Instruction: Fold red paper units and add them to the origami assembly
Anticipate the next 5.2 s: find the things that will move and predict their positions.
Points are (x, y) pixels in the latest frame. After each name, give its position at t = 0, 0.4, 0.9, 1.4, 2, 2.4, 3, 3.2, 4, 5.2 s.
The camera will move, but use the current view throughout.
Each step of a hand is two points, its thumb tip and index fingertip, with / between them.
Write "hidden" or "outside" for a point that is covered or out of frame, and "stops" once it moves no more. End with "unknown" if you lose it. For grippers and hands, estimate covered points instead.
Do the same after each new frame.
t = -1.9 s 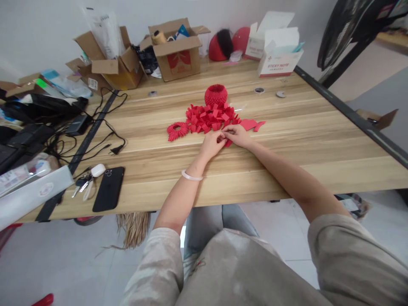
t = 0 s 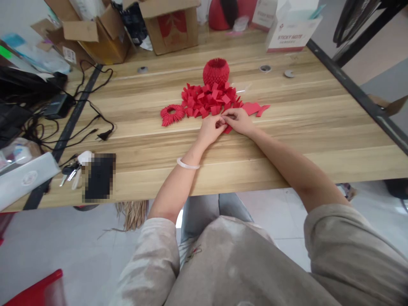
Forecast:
left hand: (225, 126)/(226, 126) (225, 127)/(225, 127) (224, 127)/(225, 127) (223, 125)/(225, 125) (220, 120)/(222, 121) (215, 117)/(216, 118) (218, 116)/(221, 116) (220, 115)/(223, 115) (224, 118)/(224, 117) (224, 120)/(224, 118)

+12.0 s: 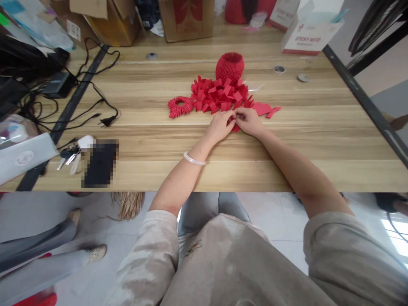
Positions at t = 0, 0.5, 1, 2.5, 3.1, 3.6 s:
left hand: (234, 121)/(237, 120) (234, 121)/(237, 120) (233, 120)/(236, 120) (226, 112)/(230, 110) stops

